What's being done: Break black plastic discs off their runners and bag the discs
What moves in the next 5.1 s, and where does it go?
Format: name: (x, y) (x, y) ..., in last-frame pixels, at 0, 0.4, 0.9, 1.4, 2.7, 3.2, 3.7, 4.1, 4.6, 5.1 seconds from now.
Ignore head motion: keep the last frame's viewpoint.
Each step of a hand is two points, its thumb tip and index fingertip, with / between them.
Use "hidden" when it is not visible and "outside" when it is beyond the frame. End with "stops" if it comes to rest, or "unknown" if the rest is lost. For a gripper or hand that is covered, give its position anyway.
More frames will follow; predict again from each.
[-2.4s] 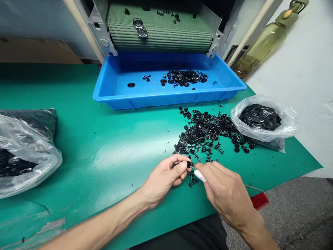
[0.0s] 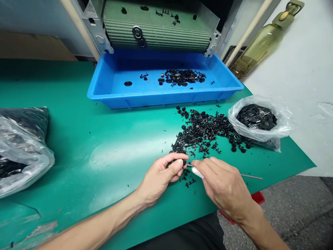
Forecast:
thin metal tool with white grip: (225, 172) (224, 171) (210, 179) (211, 168) (209, 168) (215, 165) (208, 168) (199, 160) (195, 157) (201, 163)
handful of black plastic discs: (180, 163) (182, 165) (176, 162) (164, 159) (169, 156) (171, 159) (156, 148) (149, 153) (146, 153) (162, 155)
left hand: (184, 160)/(187, 159) (185, 162)/(189, 162) (182, 158)/(180, 159) (163, 143)/(167, 152) (170, 151)/(175, 153) (172, 155)/(176, 157) (160, 141)/(162, 144) (150, 138)/(155, 142) (147, 137)/(153, 143) (166, 146)/(170, 151)
right hand: (203, 169)/(193, 168) (201, 168)/(193, 170) (200, 166)/(190, 158) (189, 160)/(182, 159) (196, 165)/(182, 157) (189, 162)/(181, 160) (188, 156)/(180, 150) (178, 158)/(171, 157) (179, 152)/(174, 156) (189, 159)/(174, 148)

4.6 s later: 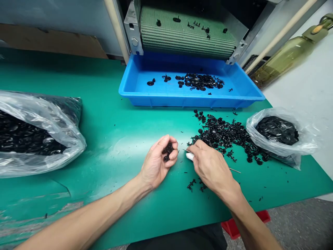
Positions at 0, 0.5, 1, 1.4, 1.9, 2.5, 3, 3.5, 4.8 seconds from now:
thin metal tool with white grip: (212, 161) (222, 168) (230, 170) (214, 177) (218, 162) (221, 169) (228, 172) (229, 167) (226, 171)
handful of black plastic discs: (168, 151) (183, 155) (187, 154) (186, 154) (178, 153) (189, 154) (190, 153) (189, 154) (184, 152)
left hand: (172, 136)/(175, 142) (188, 146)/(190, 152) (190, 149)/(192, 156) (191, 149)/(190, 158) (181, 143)/(184, 144) (193, 149)/(193, 151) (192, 149)/(194, 150) (192, 149)/(192, 153) (187, 142)/(186, 150)
right hand: (196, 154)/(189, 157) (209, 162)/(195, 150) (207, 162)/(195, 155) (202, 164)/(191, 159) (196, 152)/(192, 152) (201, 158)/(195, 155) (212, 165)/(200, 163) (210, 162)/(196, 156) (213, 155)/(204, 148)

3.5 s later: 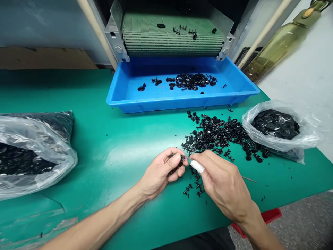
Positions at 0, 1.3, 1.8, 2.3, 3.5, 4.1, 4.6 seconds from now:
thin metal tool with white grip: (223, 170) (222, 173) hidden hidden (109, 151) (264, 182) (263, 182)
handful of black plastic discs: (180, 160) (175, 158) (108, 184) outside hidden hidden hidden
bunch of empty black runners: (195, 187) (195, 187) (195, 187) (195, 187) (195, 187) (213, 188) (218, 174)
left hand: (182, 154)/(184, 158) (177, 148)/(178, 155) (108, 153)/(117, 165) outside/(15, 136) unknown
right hand: (203, 166)/(188, 161) (207, 157)/(199, 150) unknown

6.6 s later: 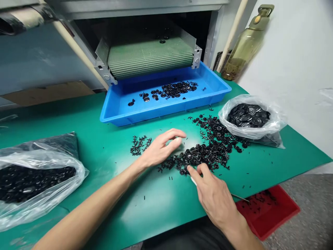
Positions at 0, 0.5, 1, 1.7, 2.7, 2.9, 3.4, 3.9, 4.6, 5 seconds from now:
thin metal tool with white grip: (219, 187) (207, 194) (205, 196) (199, 193) (203, 202) (204, 198) (205, 201) (205, 194) (212, 191) (196, 200)
left hand: (182, 141)/(187, 140) (155, 162)/(160, 157) (158, 173)/(171, 167) (140, 142)/(143, 141) (171, 190)/(172, 181) (172, 192)/(172, 186) (171, 190)/(171, 183) (171, 191)/(172, 184) (172, 192)/(175, 188) (171, 188)/(172, 183)
right hand: (201, 177)/(188, 166) (188, 181)/(182, 178) (186, 186)/(182, 179) (179, 183)/(179, 188) (194, 194)/(179, 184) (194, 195)/(180, 187) (193, 189)/(181, 183) (184, 191)/(178, 190) (187, 193)/(179, 185) (185, 186)/(177, 180)

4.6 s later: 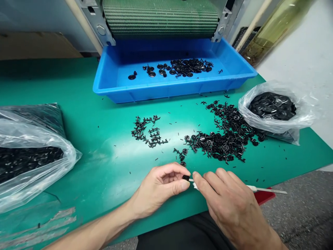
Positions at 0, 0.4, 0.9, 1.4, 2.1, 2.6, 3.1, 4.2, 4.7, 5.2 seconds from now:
thin metal tool with white grip: (238, 186) (216, 193) (213, 177) (213, 185) (223, 180) (208, 187) (216, 175) (223, 177) (223, 180) (212, 179)
handful of black plastic discs: (186, 178) (185, 173) (167, 160) (178, 164) (180, 171) (178, 165) (168, 161) (180, 168) (178, 170) (170, 162)
left hand: (190, 184)/(191, 178) (188, 179)/(186, 173) (174, 163)/(172, 159) (178, 162)/(183, 161) (182, 165)/(188, 171) (179, 163)/(182, 164) (168, 157)/(172, 157) (179, 166)/(185, 165) (179, 168)/(182, 167) (171, 157)/(174, 155)
right hand: (207, 186)/(194, 176) (202, 178)/(190, 170) (193, 167)/(186, 161) (199, 177)/(181, 163) (199, 176)/(187, 172) (189, 172)/(179, 174) (198, 159)/(188, 150) (201, 175)/(188, 170) (195, 175)/(185, 171) (194, 163)/(185, 157)

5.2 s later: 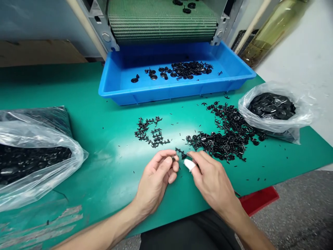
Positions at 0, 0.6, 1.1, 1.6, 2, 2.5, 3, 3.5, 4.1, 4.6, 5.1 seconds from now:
thin metal tool with white grip: (213, 177) (213, 181) (221, 171) (208, 185) (219, 148) (213, 166) (219, 173) (223, 170) (225, 167) (228, 165) (230, 149)
handful of black plastic discs: (172, 160) (177, 164) (177, 166) (175, 164) (174, 162) (175, 161) (179, 162) (180, 167) (182, 169) (179, 163) (172, 167)
left hand: (173, 156)/(175, 154) (178, 162)/(184, 162) (180, 164)/(183, 161) (179, 162)/(181, 160) (175, 159)/(177, 157) (179, 157)/(182, 155) (179, 157)/(183, 160) (181, 160)/(186, 166) (183, 166)/(188, 169) (176, 157)/(182, 161) (177, 155)/(180, 158)
right hand: (196, 162)/(186, 156) (199, 170)/(182, 163) (198, 170)/(187, 166) (195, 169)/(184, 162) (195, 140)/(193, 140) (190, 158)/(189, 159) (203, 170)/(187, 164) (200, 171)/(188, 167) (201, 171)/(192, 171) (210, 152)/(200, 145) (206, 143)/(197, 136)

